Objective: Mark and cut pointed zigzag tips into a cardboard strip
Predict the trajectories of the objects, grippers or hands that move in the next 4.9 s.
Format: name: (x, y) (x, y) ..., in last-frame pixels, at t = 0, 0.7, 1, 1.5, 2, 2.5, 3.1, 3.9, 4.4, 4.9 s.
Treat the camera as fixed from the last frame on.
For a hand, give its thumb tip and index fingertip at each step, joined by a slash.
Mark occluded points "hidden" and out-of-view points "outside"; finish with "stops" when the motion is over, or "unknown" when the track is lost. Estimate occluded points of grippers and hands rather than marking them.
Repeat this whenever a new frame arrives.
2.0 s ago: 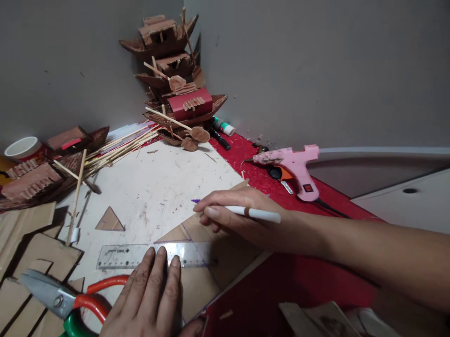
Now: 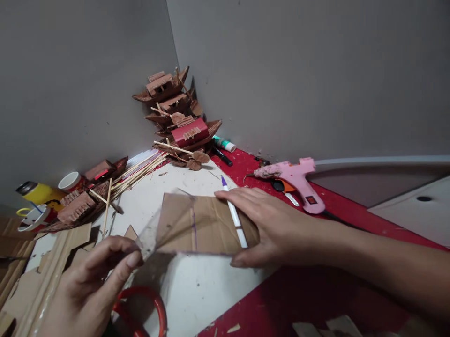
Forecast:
white pen with purple tip: (234, 213) (225, 217) (221, 222) (227, 227) (231, 229) (232, 231) (234, 236) (236, 239) stops
clear plastic ruler: (156, 229) (174, 249) (174, 230) (179, 258) (178, 245) (175, 239) (176, 247) stops
cardboard strip with zigzag tips: (229, 227) (217, 253) (219, 250) (239, 259) (243, 261) stops
left hand: (138, 259)/(136, 256) (160, 248)/(162, 243) (165, 221)/(162, 216) (168, 249)/(163, 260) (170, 238)/(163, 249) (198, 280)/(190, 241) (216, 315)/(199, 251) (219, 309)/(199, 250) (195, 281)/(201, 249) (192, 281)/(203, 248)
right hand: (235, 264)/(215, 196) (231, 234)/(218, 209) (231, 234)/(214, 213) (231, 236)/(218, 221) (234, 229)/(225, 224) (235, 233)/(228, 228) (241, 236)/(230, 231) (240, 233)/(224, 230) (240, 234)/(231, 233) (239, 235)/(231, 236)

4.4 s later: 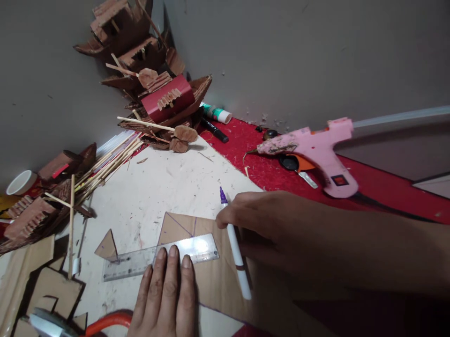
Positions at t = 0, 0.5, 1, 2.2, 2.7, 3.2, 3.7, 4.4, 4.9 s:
left hand: (186, 298)/(189, 262) (182, 300)/(192, 260) (179, 294)/(191, 259) (178, 294)/(193, 260) (180, 293)/(193, 260) (180, 293)/(193, 259) (180, 294)/(193, 260) (175, 296)/(192, 260) (178, 298)/(192, 260)
right hand: (240, 239)/(227, 239) (239, 242)/(228, 244) (242, 242)/(230, 246) (236, 241)/(233, 249) (237, 240)/(233, 248) (239, 238)/(234, 249) (240, 242)/(231, 248) (240, 243)/(234, 251) (236, 243)/(229, 248)

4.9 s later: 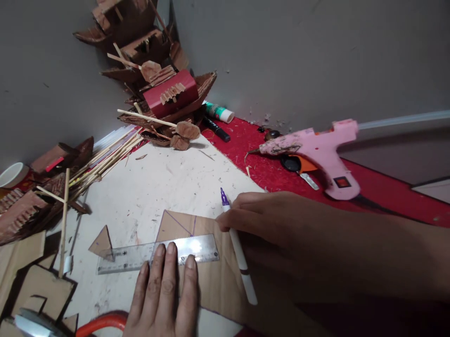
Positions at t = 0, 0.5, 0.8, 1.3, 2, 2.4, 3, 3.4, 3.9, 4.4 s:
white pen with purple tip: (238, 249) (238, 250) (238, 249) (280, 243) (178, 229) (176, 228) (172, 223) (184, 225) (198, 227) (205, 228)
cardboard strip with zigzag tips: (252, 283) (251, 281) (251, 282) (242, 272) stops
left hand: (175, 299)/(191, 259) (208, 322)/(190, 260) (216, 332)/(191, 261) outside/(192, 262) outside/(193, 261) outside/(193, 262) outside/(193, 263) outside/(193, 260) (218, 336)/(193, 259) (218, 336)/(193, 260)
right hand: (237, 243)/(230, 248) (237, 242)/(228, 248) (239, 242)/(227, 245) (216, 248)/(201, 250) (162, 242)/(156, 249) (166, 239)/(159, 248) (164, 237)/(161, 248) (177, 238)/(179, 250) (191, 238)/(193, 250) (197, 239)/(197, 252)

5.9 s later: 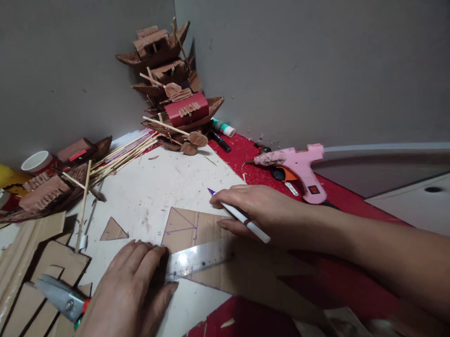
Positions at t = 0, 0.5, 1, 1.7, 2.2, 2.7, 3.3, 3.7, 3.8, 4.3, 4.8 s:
white pen with purple tip: (239, 216) (239, 216) (240, 221) (243, 227) (252, 205) (238, 200) (235, 218) (234, 221) stops
clear plastic ruler: (183, 263) (200, 290) (113, 231) (153, 265) (138, 262) (160, 268) (187, 266) (186, 271) (185, 270) (182, 268) (183, 267)
cardboard strip with zigzag tips: (238, 261) (244, 260) (243, 262) (243, 265) (233, 250) (219, 259) stops
left hand: (170, 277)/(170, 254) (174, 289)/(180, 294) (110, 247)/(104, 254) (147, 252)/(139, 231) (137, 250)/(124, 228) (156, 255)/(135, 227) (178, 276)/(177, 254) (192, 293)/(177, 233) (191, 293)/(175, 232) (182, 290)/(167, 229) (174, 284)/(164, 225)
right hand: (221, 222)/(212, 208) (219, 220)/(213, 208) (227, 228)/(215, 211) (236, 238)/(222, 219) (224, 216)/(225, 211) (219, 204)/(217, 196) (218, 221)/(211, 207) (219, 223)/(209, 209) (220, 224)/(209, 210) (221, 223)/(213, 215) (226, 224)/(213, 217)

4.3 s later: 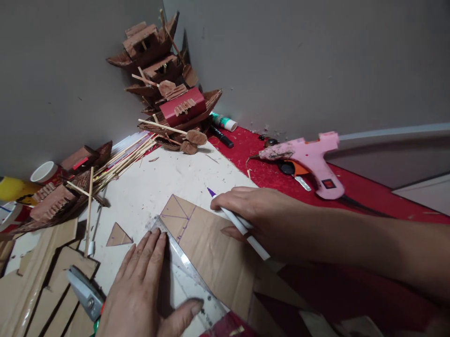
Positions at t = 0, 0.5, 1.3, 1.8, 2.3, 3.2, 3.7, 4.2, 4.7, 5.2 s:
white pen with purple tip: (239, 225) (240, 225) (239, 231) (240, 231) (240, 232) (239, 230) (246, 209) (193, 204) (185, 205) (184, 206)
clear plastic ruler: (186, 274) (188, 273) (189, 266) (190, 264) (192, 265) (190, 264) (189, 263) stops
left hand: (188, 295)/(168, 235) (180, 289)/(165, 230) (184, 280)/(170, 224) (184, 276)/(170, 223) (183, 275)/(170, 223) (183, 276)/(170, 224) (184, 273)/(169, 223) (187, 276)/(167, 225) stops
right hand: (225, 225)/(216, 218) (230, 227)/(216, 220) (225, 229)/(210, 219) (223, 230)/(209, 217) (228, 232)/(210, 220) (227, 229)/(209, 217) (217, 215)/(200, 205) (174, 213)/(171, 213) (168, 212)/(168, 215) (170, 213)/(167, 216)

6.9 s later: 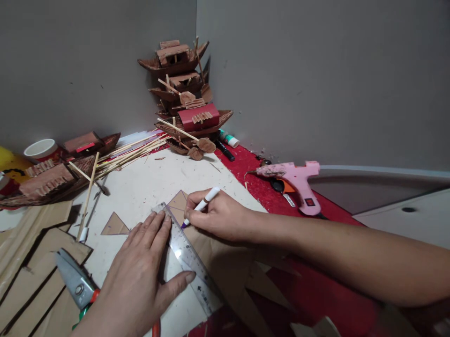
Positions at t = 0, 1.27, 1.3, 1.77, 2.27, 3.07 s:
white pen with purple tip: (201, 206) (205, 204) (206, 202) (212, 187) (216, 185) (219, 172)
clear plastic ruler: (186, 255) (185, 255) (185, 255) (189, 266) (196, 252) hidden
left hand: (187, 271)/(173, 217) (187, 272)/(172, 218) (187, 272)/(172, 219) (167, 256)/(167, 224) (155, 258)/(163, 236) unknown
right hand: (188, 216)/(191, 223) (192, 215)/(192, 220) (191, 212)/(190, 217) (191, 181)/(183, 188) (196, 177)/(187, 184) (196, 176)/(192, 182)

